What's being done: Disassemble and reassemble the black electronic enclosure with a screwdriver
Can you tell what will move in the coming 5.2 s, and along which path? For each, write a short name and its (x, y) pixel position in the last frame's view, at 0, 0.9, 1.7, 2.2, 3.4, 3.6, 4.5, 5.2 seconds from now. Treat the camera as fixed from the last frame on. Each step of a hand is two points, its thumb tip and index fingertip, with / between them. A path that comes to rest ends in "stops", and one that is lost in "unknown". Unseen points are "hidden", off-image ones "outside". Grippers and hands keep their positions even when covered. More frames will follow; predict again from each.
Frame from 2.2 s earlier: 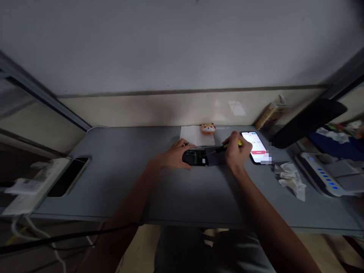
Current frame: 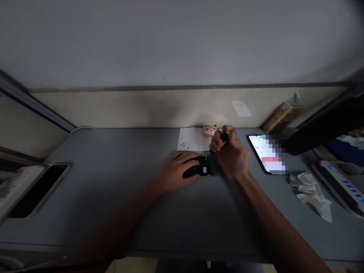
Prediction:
left hand: (197, 175)/(200, 166) (197, 174)/(199, 167) (197, 174)/(198, 168) (198, 175)/(198, 168) (198, 174)/(198, 168) (198, 174)/(198, 168) (198, 174)/(198, 168) (197, 173)/(199, 159)
right hand: (233, 124)/(224, 136) (232, 123)/(219, 136) (231, 123)/(221, 133) (230, 123)/(219, 135) (232, 120)/(220, 136) (233, 121)/(223, 137) (233, 119)/(219, 136) (233, 123)/(217, 142)

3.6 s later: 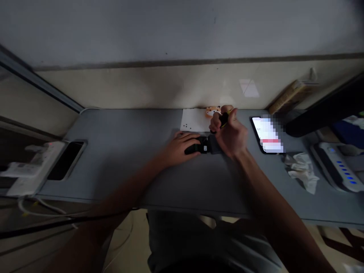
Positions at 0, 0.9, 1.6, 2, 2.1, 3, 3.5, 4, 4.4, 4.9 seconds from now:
black and yellow screwdriver: (221, 122) (220, 121) (217, 125) (216, 126) (220, 125) (217, 127) stops
left hand: (199, 153)/(200, 148) (199, 153)/(200, 148) (199, 152)/(201, 139) (199, 152)/(201, 139) (199, 152)/(201, 139) (200, 154)/(202, 141) stops
right hand: (234, 101)/(223, 117) (235, 99)/(220, 117) (234, 102)/(217, 122) (235, 102)/(217, 123) (237, 101)/(219, 123) (234, 102)/(217, 126) (229, 104)/(214, 127) (228, 108)/(213, 129) (230, 105)/(213, 127) (225, 107)/(214, 128)

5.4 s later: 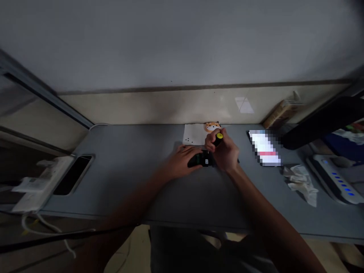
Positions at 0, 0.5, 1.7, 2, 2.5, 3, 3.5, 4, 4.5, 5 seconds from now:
right hand: (225, 124)/(215, 142) (230, 121)/(216, 141) (227, 122)/(214, 141) (226, 123)/(215, 141) (228, 121)/(216, 141) (231, 119)/(216, 141) (226, 120)/(214, 142) (225, 121)/(216, 142) (228, 120)/(216, 141) (228, 121)/(215, 142)

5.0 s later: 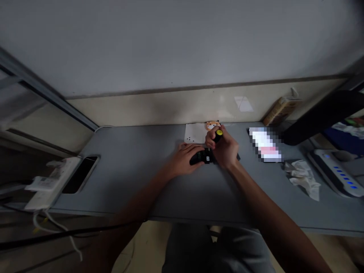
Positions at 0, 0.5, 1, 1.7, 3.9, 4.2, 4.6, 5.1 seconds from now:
black and yellow screwdriver: (216, 139) (217, 140) (210, 144) (240, 131) hidden hidden hidden (228, 172)
green circuit board: (204, 156) (204, 156) (204, 156) (204, 156) (210, 172) (212, 177) stops
left hand: (203, 162)/(205, 151) (202, 162)/(206, 151) (191, 163)/(201, 155) (194, 144)/(193, 146) (209, 178)/(216, 164) (211, 180)/(218, 169) (210, 181)/(215, 171) (182, 152)/(186, 148)
right hand: (226, 117)/(215, 138) (224, 119)/(216, 139) (220, 123)/(209, 145) (258, 113)/(248, 128) unknown

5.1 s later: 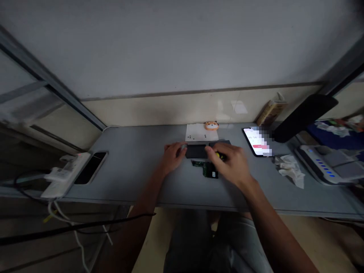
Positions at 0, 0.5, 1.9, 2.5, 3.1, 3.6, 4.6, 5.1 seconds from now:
black and yellow screwdriver: (222, 157) (229, 147) (226, 150) (227, 149) stops
left hand: (184, 148)/(187, 144) (185, 149)/(188, 145) (180, 145)/(182, 141) (176, 145)/(174, 137) (178, 147)/(180, 140) (178, 142)/(180, 144) (187, 145)/(185, 146) (186, 144)/(186, 145)
right hand: (207, 149)/(211, 161) (217, 147)/(215, 145) (219, 149)/(214, 148) (218, 146)/(214, 146) stops

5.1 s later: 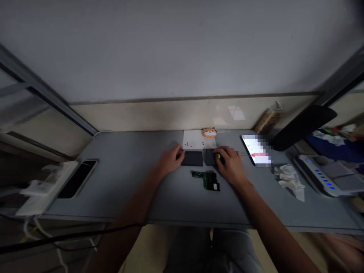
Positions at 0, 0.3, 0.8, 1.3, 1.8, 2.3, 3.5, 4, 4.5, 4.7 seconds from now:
black and yellow screwdriver: (225, 156) (225, 158) (227, 157) (222, 178) (210, 148) (208, 154) (224, 142) (226, 140) (222, 140) (225, 139)
green circuit board: (209, 180) (209, 180) (209, 180) (207, 181) (200, 148) (197, 155) (200, 159) stops
black enclosure lid: (213, 157) (213, 157) (213, 157) (213, 157) (213, 157) (213, 157) (217, 158) (220, 159) stops
left hand: (184, 153)/(183, 152) (183, 152)/(183, 152) (182, 152)/(183, 153) (175, 152)/(181, 153) (177, 155)/(182, 154) (179, 154)/(182, 153) (201, 166)/(202, 156) stops
right hand: (217, 155)/(212, 153) (217, 157)/(211, 155) (218, 155)/(213, 154) (207, 190)/(205, 176) (198, 154)/(197, 147) (196, 162)/(194, 155) (234, 126)/(222, 141) (229, 126)/(223, 139) (223, 128)/(219, 140) (228, 125)/(222, 138)

